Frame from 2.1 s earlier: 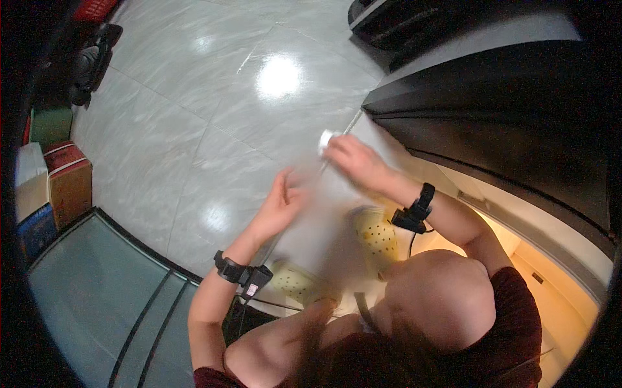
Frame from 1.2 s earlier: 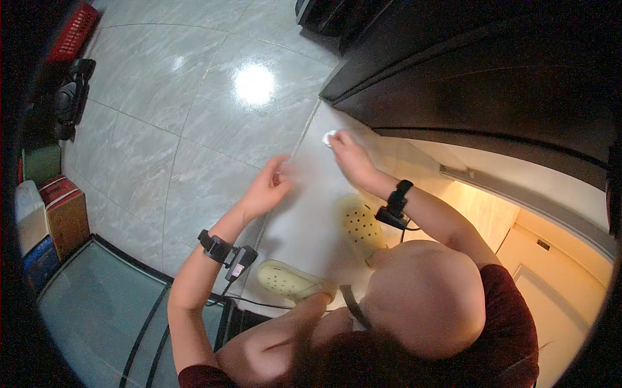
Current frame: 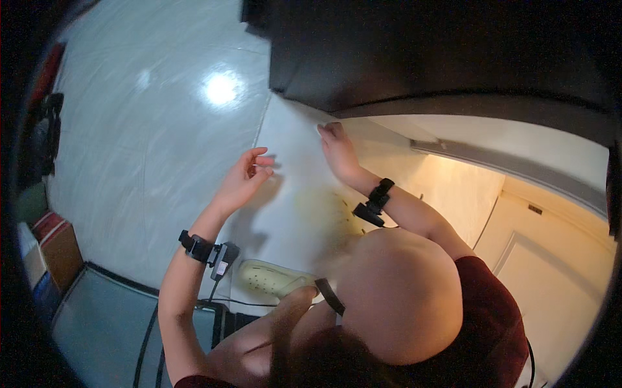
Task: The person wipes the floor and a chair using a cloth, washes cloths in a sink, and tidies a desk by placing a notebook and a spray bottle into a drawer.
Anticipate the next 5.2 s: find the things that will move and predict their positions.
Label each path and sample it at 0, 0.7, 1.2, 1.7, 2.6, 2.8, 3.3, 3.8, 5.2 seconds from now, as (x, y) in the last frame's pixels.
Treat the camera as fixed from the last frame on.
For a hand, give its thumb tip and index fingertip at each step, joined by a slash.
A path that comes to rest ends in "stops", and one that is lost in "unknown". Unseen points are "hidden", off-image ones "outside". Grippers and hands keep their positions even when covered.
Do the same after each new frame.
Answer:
small crumpled white wipe: (321, 127) (331, 138) (314, 130) (312, 129) (336, 148) (333, 128) (344, 123) hidden (306, 368)
left hand: (267, 171)/(266, 152) (266, 169)/(267, 151) (273, 167)/(273, 148) (276, 169)/(275, 154) (276, 168)/(274, 152) (277, 173)/(276, 156) (275, 177)/(275, 161) (265, 173)/(264, 161) outside/(262, 342)
right hand: (322, 141)/(321, 130) (339, 144)/(332, 138) (325, 139)/(321, 132) (324, 135)/(315, 130) (348, 154)/(339, 148) (347, 138)/(337, 131) (350, 133)/(346, 123) (296, 191)/(298, 194) (301, 367)/(294, 341)

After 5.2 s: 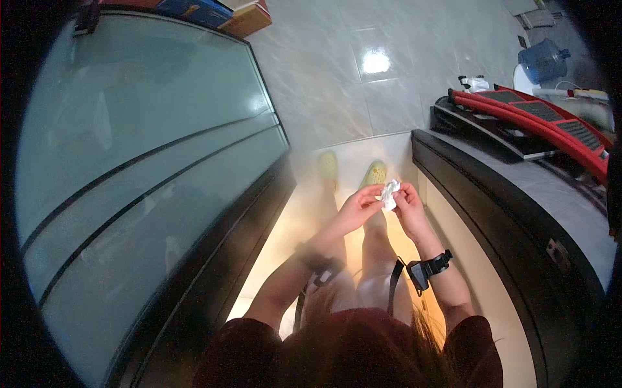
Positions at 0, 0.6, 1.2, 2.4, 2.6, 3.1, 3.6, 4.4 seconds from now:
small crumpled white wipe: (390, 195) (395, 219) (400, 284) hidden hidden hidden outside (469, 366)
left hand: (381, 206)/(382, 186) (394, 231)/(391, 206) (392, 281)/(393, 271) (405, 367)/(416, 357) (383, 366)/(389, 358) (299, 359)/(295, 351) (337, 375)/(338, 369) (481, 346)/(484, 340)
right hand: (395, 192)/(395, 189) (402, 225)/(402, 219) (393, 306)/(401, 290) unknown

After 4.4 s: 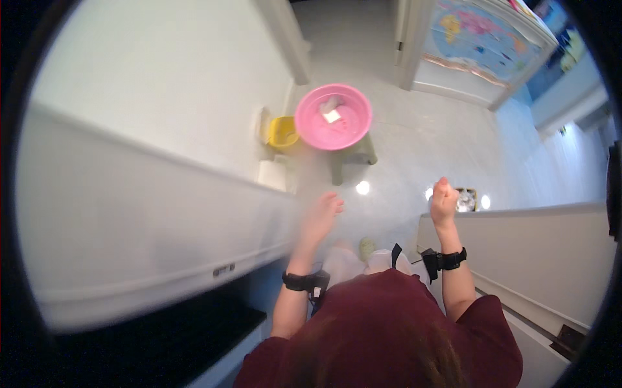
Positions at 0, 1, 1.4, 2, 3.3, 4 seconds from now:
small crumpled white wipe: (448, 194) (492, 183) hidden hidden hidden hidden
left hand: (335, 203)/(335, 195) (433, 86)/(432, 87) (400, 65)/(399, 66) (408, 39)/(408, 42) (535, 9)/(533, 4) outside
right hand: (443, 180)/(439, 196) (496, 182)/(494, 190) (490, 112)/(492, 117) (476, 49)/(481, 47) (544, 21)/(542, 17) outside

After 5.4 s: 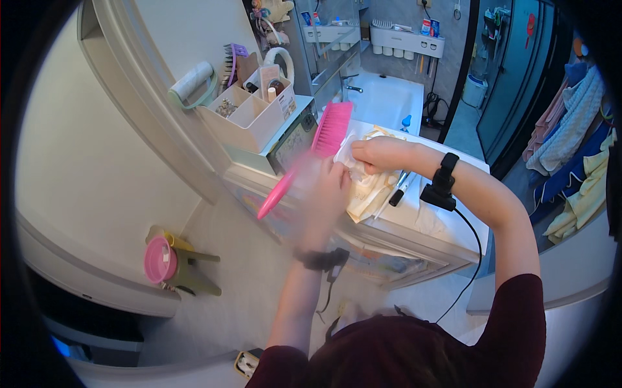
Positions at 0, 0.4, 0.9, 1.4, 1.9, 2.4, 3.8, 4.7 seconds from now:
white wet wipe sheet: hidden hidden (374, 118) (370, 176) (369, 175) (374, 165) (364, 172) (360, 152)
right hand: (367, 165)/(364, 160) (371, 164)/(369, 160) (382, 112)/(382, 107) (362, 172)/(362, 168) (363, 170)/(362, 168) (367, 161)/(367, 155) (365, 170)/(366, 166) (365, 143)/(364, 137)

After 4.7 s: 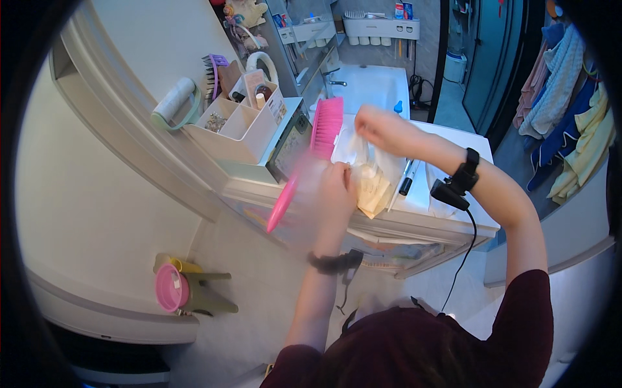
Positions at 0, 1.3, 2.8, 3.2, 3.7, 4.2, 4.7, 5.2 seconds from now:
yellow and white wet wipe pack: (372, 179) (366, 156) stops
white wet wipe sheet: (362, 147) (536, 188) (478, 97) (438, 96) (376, 123) (383, 120) (357, 127) (357, 125)
white dry tissue: hidden hidden hidden hidden hidden (349, 122) (352, 87) (358, 90)
white soft tissue pack: hidden hidden (339, 139) (339, 139) (339, 139) (339, 139) (340, 133) (341, 126)
left hand: (349, 174)/(347, 171) (443, 182)/(435, 164) (473, 102)/(471, 106) (434, 98)/(437, 101) (384, 119)/(382, 124) (383, 116)/(381, 121) (350, 130)/(341, 133) (350, 128)/(342, 133)
right hand: (365, 137)/(363, 131) (547, 179)/(546, 177) (478, 86)/(467, 79) (432, 87)/(425, 88) (353, 117)/(349, 120) (355, 117)/(353, 117) (355, 79)/(354, 78) (360, 82)/(359, 81)

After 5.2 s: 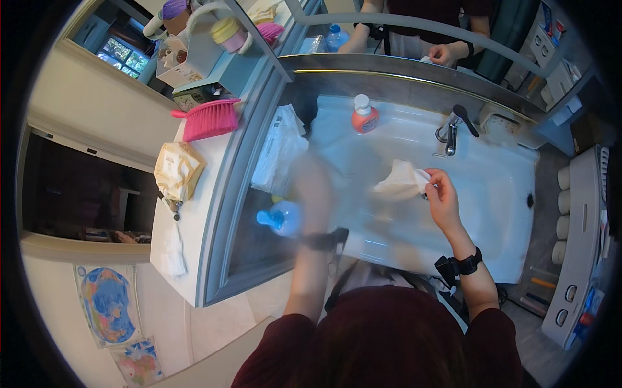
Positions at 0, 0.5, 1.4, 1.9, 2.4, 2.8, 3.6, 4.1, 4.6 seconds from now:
white wet wipe sheet: (338, 178) (333, 178) (427, 190) (442, 186) (444, 182) (437, 182) (450, 196) (443, 194) (437, 184)
white dry tissue: (402, 180) (411, 189) (468, 189) (458, 189) (465, 200) (448, 204) (471, 215) hidden hidden
left hand: (324, 167)/(311, 156) (313, 160)/(294, 148) (421, 168)/(427, 162) (439, 183)/(436, 176) (427, 169)/(425, 176) (434, 170)/(425, 177) (430, 178)/(431, 174) (411, 154)/(413, 152) (403, 163)/(406, 148)
right hand: (427, 186)/(429, 184) (435, 191)/(437, 189) (489, 198)/(486, 191) (455, 190)/(462, 181) (471, 188)/(471, 182) (453, 205)/(458, 177) (483, 202)/(480, 186) (494, 187)/(491, 185) (466, 193)/(456, 186)

